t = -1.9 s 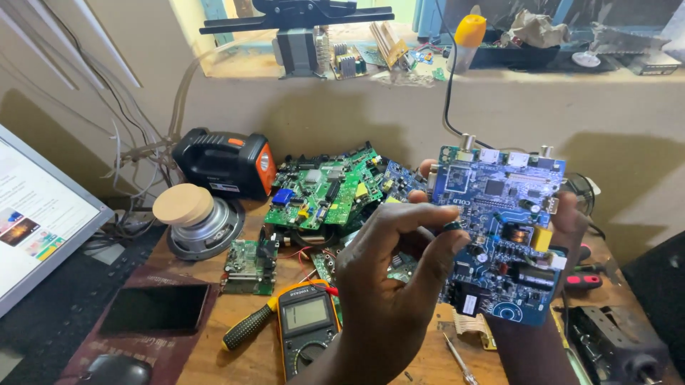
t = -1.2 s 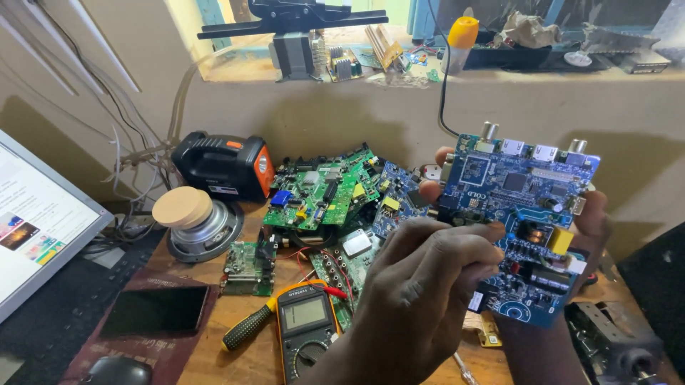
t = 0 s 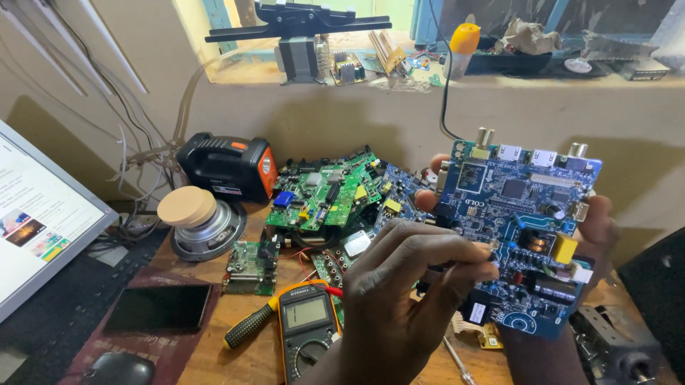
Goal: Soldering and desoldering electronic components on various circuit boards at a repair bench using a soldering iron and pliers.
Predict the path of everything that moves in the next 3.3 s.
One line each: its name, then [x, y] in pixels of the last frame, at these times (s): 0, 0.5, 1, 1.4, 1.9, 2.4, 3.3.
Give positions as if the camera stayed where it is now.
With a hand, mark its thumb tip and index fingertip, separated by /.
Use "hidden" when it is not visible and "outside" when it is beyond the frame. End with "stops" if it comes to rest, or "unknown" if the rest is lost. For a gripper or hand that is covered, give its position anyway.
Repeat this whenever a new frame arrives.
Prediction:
blue circuit board with yellow block: [514, 235] [516, 237] [519, 240] [522, 241] [483, 263] [474, 290] [450, 295]
small black capacitor: [493, 256] [491, 254] [491, 257] [471, 243] hidden hidden [407, 372]
left hand: [483, 263]/[477, 253] [486, 263]/[475, 245] [491, 267]/[482, 250] [461, 254]/[454, 241] [406, 350]/[413, 352] [395, 353]/[408, 357] [444, 283]/[449, 268]
right hand: [509, 309]/[476, 282] [521, 316]/[485, 283] [528, 302]/[471, 246] [557, 251]/[477, 189] [490, 234]/[479, 196] [480, 267]/[455, 234] [507, 276]/[495, 251]

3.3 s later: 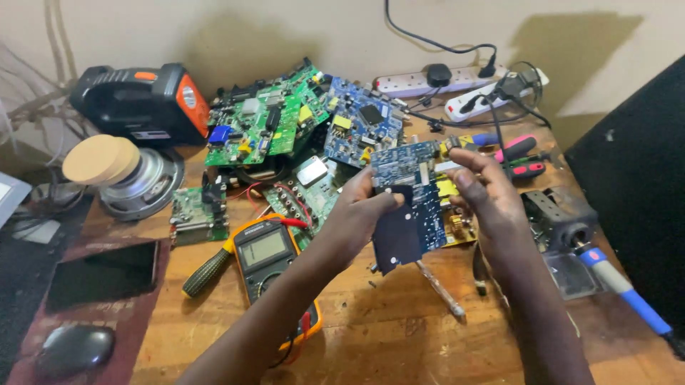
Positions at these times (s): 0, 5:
blue circuit board with yellow block: [408, 205] [393, 150]
left hand: [401, 194]/[405, 178] [360, 150]/[320, 102]

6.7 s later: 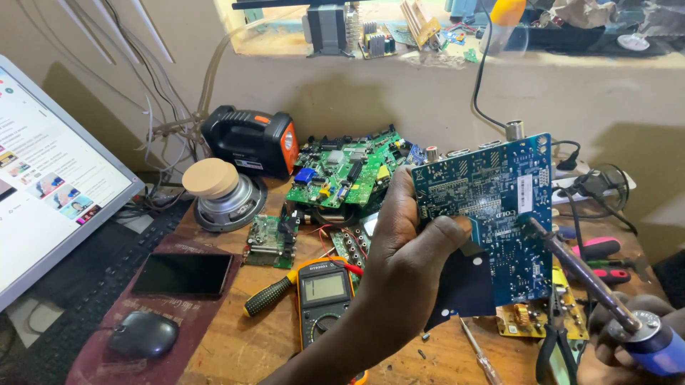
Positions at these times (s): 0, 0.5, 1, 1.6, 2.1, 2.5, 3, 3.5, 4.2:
blue circuit board with yellow block: [485, 225] [487, 228] [525, 230] [534, 227] [531, 251] [573, 243] [562, 240] [553, 204] [578, 204]
blue-handled soldering iron: [645, 334] [667, 275] [649, 231] [614, 222] [562, 258] [533, 191] [512, 188] [482, 145] [476, 133]
small black capacitor: [421, 354] [421, 354] hidden hidden hidden hidden hidden [543, 203] hidden
left hand: [459, 219]/[408, 169] [463, 224]/[453, 174] [489, 255]/[478, 230] [518, 267]/[499, 243] [509, 260]/[523, 230] [422, 324]/[415, 322] [422, 322]/[419, 322] [518, 217]/[520, 207] [517, 210]/[520, 207]
right hand: [626, 364]/[615, 347] [680, 334]/[625, 311] [556, 290]/[657, 258] [505, 295]/[617, 244] [542, 281]/[538, 229] [630, 268]/[555, 178] [640, 263]/[551, 178] [526, 304]/[627, 235] [565, 227]/[628, 337]

